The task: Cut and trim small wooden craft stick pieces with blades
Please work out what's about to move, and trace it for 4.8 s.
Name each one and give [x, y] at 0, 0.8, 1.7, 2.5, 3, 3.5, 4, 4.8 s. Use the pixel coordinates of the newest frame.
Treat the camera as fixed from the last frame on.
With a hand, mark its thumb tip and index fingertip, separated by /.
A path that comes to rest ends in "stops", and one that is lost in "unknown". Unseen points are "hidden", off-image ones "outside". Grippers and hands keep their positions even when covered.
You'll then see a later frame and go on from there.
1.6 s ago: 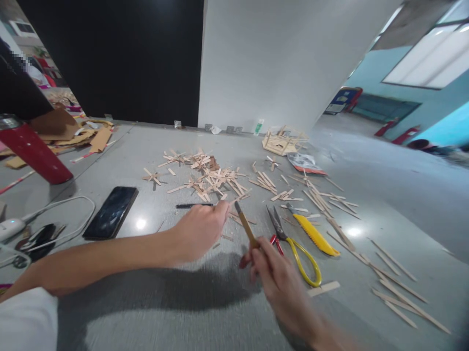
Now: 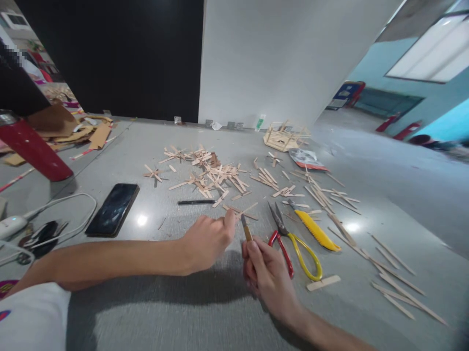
slim gold craft knife: [249, 240] [244, 243] [295, 235] [244, 245] [243, 246] [243, 248] [271, 240] [320, 226]
large yellow utility knife: [314, 228] [314, 228] [314, 228] [314, 228] [314, 228] [314, 228] [314, 228] [291, 223]
notched wooden craft stick: [244, 212] [214, 169] [261, 212] [229, 236] stops
left hand: [225, 225]/[230, 223] [214, 178]/[213, 190] [248, 219]/[245, 240] [221, 236]/[214, 242] stops
right hand: [249, 240]/[247, 263] [242, 240]/[237, 257] [306, 248]/[296, 218] [259, 254]/[238, 230] [259, 254]/[237, 229] [258, 253]/[238, 238] [275, 245]/[258, 226] [275, 244]/[266, 225]

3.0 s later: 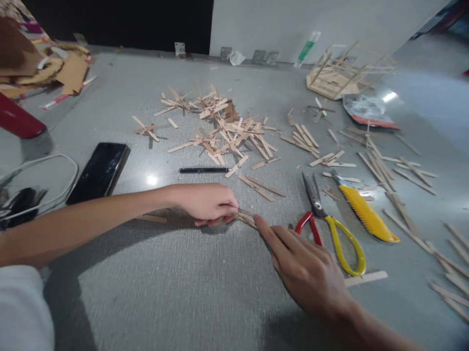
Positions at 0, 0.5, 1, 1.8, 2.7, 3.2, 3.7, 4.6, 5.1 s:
slim gold craft knife: [267, 237] [265, 236] [306, 232] [424, 220] stops
large yellow utility knife: [364, 211] [364, 211] [364, 211] [336, 203] [284, 239] [289, 243] [286, 243] [291, 235] [278, 242]
right hand: [283, 241]/[258, 212] [285, 241]/[256, 219] [314, 236]/[290, 208] [306, 228]/[294, 202] [287, 241]/[263, 215] [302, 248]/[261, 216] [283, 240]/[260, 214] [306, 248]/[260, 220] [294, 251]/[253, 220]

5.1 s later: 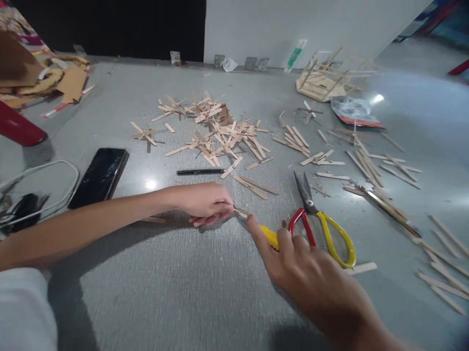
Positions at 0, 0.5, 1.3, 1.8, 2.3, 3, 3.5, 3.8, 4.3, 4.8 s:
large yellow utility knife: [272, 239] [288, 235] [282, 240] [285, 233] [275, 209] [279, 220] [294, 263] [285, 241] [281, 240] [281, 237]
right hand: [287, 246]/[248, 219] [303, 243]/[266, 215] [287, 240]/[257, 217] [298, 242]/[259, 217] [269, 207]/[266, 221] [292, 226]/[252, 213] [308, 265]/[269, 227] [305, 252]/[263, 220] [300, 248]/[261, 222] [297, 242]/[260, 219]

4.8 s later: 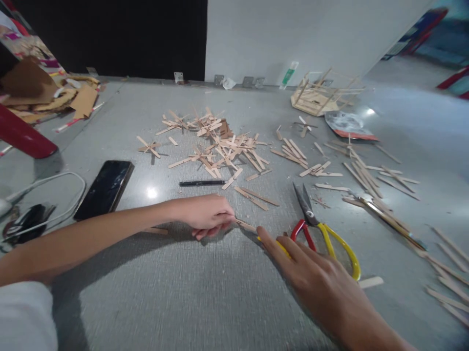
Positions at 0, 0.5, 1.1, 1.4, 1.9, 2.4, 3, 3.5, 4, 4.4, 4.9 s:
large yellow utility knife: [283, 250] [273, 251] [274, 243] [280, 249] [278, 253] [279, 251] [279, 250] [280, 250] [279, 242] [272, 243] [272, 233]
left hand: [232, 223]/[219, 234] [234, 226]/[219, 232] [235, 220]/[229, 226] [236, 215]/[222, 222] [233, 220]/[224, 228] [233, 221]/[224, 228] [234, 221]/[222, 228] stops
right hand: [300, 255]/[262, 231] [289, 260]/[260, 231] [287, 244]/[266, 226] [289, 248]/[266, 232] [293, 254]/[260, 233] [297, 256]/[261, 231] [298, 256]/[262, 230] [300, 258]/[262, 231] [291, 241]/[264, 233] [291, 251]/[275, 246] [281, 235]/[271, 239]

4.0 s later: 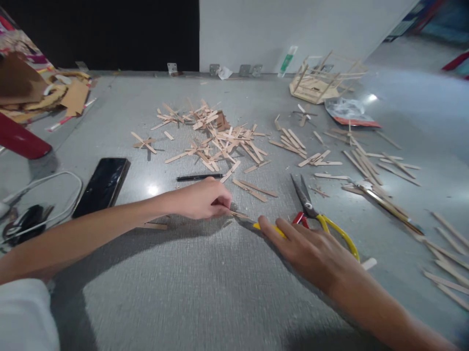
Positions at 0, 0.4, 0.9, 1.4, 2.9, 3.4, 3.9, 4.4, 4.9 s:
large yellow utility knife: [277, 232] [270, 233] [271, 224] [271, 230] [314, 265] [322, 268] [295, 243] [298, 236] [323, 243]
notched wooden craft stick: [239, 214] [239, 215] [238, 213] [239, 212] [307, 256] [298, 258] [269, 204] [264, 196] [286, 188]
left hand: [233, 215]/[219, 221] [234, 214]/[218, 219] [231, 214]/[218, 219] [235, 213]/[219, 219] [253, 259]/[269, 266] [252, 270]/[252, 264] [232, 211]/[245, 203] [228, 198]/[233, 203] [279, 203]/[259, 234]
right hand: [289, 230]/[263, 223] [289, 239]/[273, 235] [280, 225]/[270, 229] [287, 231]/[273, 230] [292, 247]/[282, 249] [311, 248]/[292, 241] [292, 246]/[288, 221] [292, 243]/[283, 227] [307, 234]/[296, 229]

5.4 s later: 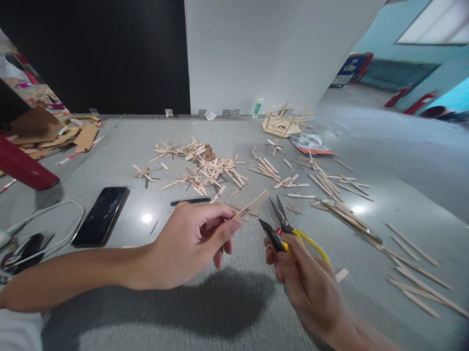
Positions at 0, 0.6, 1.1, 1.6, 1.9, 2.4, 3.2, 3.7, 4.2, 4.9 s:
large yellow utility knife: [283, 248] [287, 252] [266, 260] [266, 263] [267, 262] [269, 262] [262, 241] [261, 264] [282, 238] [306, 207]
notched wooden craft stick: [249, 208] [239, 221] [228, 240] [232, 237] stops
left hand: [242, 221]/[233, 244] [236, 230]/[229, 238] [232, 244]/[219, 251] [233, 243]/[223, 249] [230, 241]/[226, 241] [233, 242]/[224, 251] [233, 243]/[223, 246] [234, 244]/[223, 247] [232, 244]/[223, 248] [232, 247]/[221, 249]
right hand: [279, 251]/[268, 247] [276, 246]/[270, 241] [261, 256]/[244, 239] [261, 259]/[243, 242] [265, 257]/[244, 241] [263, 255]/[246, 241] [256, 243]/[244, 243] [270, 282]/[240, 251] unknown

